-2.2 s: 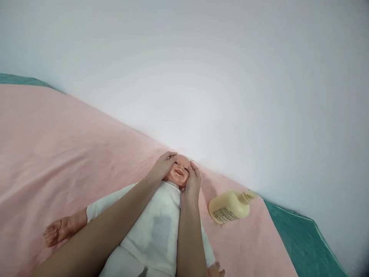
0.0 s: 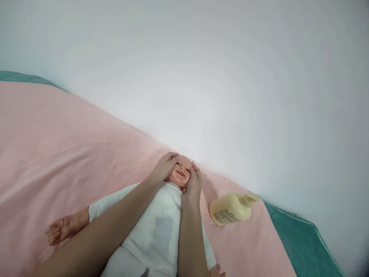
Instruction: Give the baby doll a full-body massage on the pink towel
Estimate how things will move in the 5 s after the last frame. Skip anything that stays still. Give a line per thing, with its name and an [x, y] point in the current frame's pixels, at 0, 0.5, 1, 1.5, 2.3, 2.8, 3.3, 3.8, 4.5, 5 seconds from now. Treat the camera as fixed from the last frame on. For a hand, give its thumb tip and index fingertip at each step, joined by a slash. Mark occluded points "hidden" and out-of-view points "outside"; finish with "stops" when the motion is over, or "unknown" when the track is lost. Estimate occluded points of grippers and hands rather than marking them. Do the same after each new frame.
left hand: [178, 158]/[179, 155] [178, 158]/[179, 155] [177, 158]/[179, 155] [178, 156]/[176, 149] [174, 172]/[171, 158] [178, 173]/[175, 159] [176, 173]/[175, 159] [176, 169]/[173, 158] [174, 169]/[172, 158] [179, 175]/[176, 160]
right hand: [190, 167]/[192, 162] [191, 167]/[191, 162] [192, 167]/[191, 162] [196, 170]/[198, 163] [188, 178]/[194, 170] [183, 176]/[194, 171] [187, 177]/[194, 170] [185, 176]/[194, 171] [190, 176]/[194, 171] [182, 176]/[194, 171]

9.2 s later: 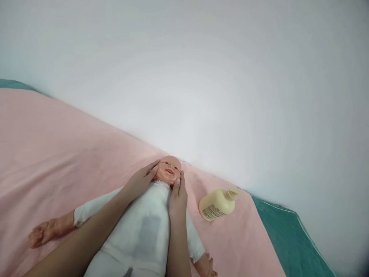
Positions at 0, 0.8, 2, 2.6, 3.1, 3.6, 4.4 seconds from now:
left hand: [158, 165]/[161, 160] [197, 182]/[189, 194] unknown
right hand: [180, 176]/[183, 170] [253, 205]/[241, 190] [246, 202]/[238, 188] [161, 201]/[162, 168] [188, 206]/[175, 183] [141, 218]/[135, 210] [143, 237]/[163, 191]

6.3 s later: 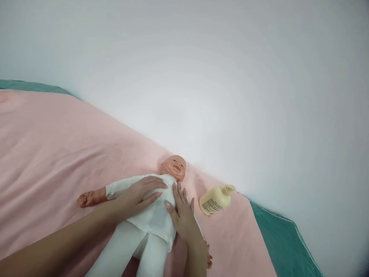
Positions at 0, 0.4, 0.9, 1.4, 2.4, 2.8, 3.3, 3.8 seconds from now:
left hand: [161, 193]/[168, 189] [164, 248]/[174, 245] [160, 197]/[170, 187] [142, 178]/[153, 175] [162, 218]/[175, 215] [162, 211]/[174, 199] [150, 181]/[157, 174] [147, 181]/[154, 174]
right hand: [168, 201]/[174, 183] [178, 202]/[184, 188] [177, 203]/[183, 187] [136, 233]/[138, 205] [177, 202]/[183, 188] [176, 202]/[183, 189] [154, 219]/[161, 194] [148, 211]/[153, 188]

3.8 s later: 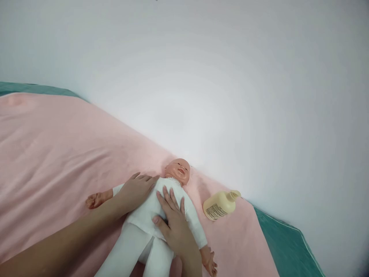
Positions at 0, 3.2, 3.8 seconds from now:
left hand: [152, 184]/[159, 177] [123, 171]/[125, 167] [160, 223]/[165, 221]

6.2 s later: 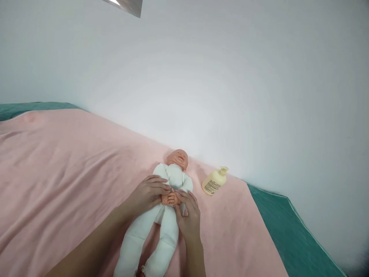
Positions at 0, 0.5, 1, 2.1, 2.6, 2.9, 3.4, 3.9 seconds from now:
left hand: [165, 195]/[171, 193] [130, 162]/[129, 161] [128, 162]/[129, 164] [164, 190]/[170, 185] [134, 163]/[131, 159] [124, 165]/[126, 167] [146, 168]/[143, 162] [163, 190]/[170, 192]
right hand: [177, 202]/[175, 196] [217, 199]/[221, 196] [217, 201]/[217, 198] [181, 199]/[181, 190] [217, 199]/[217, 197] [218, 202]/[217, 203] [211, 197]/[217, 194] [180, 200]/[180, 191]

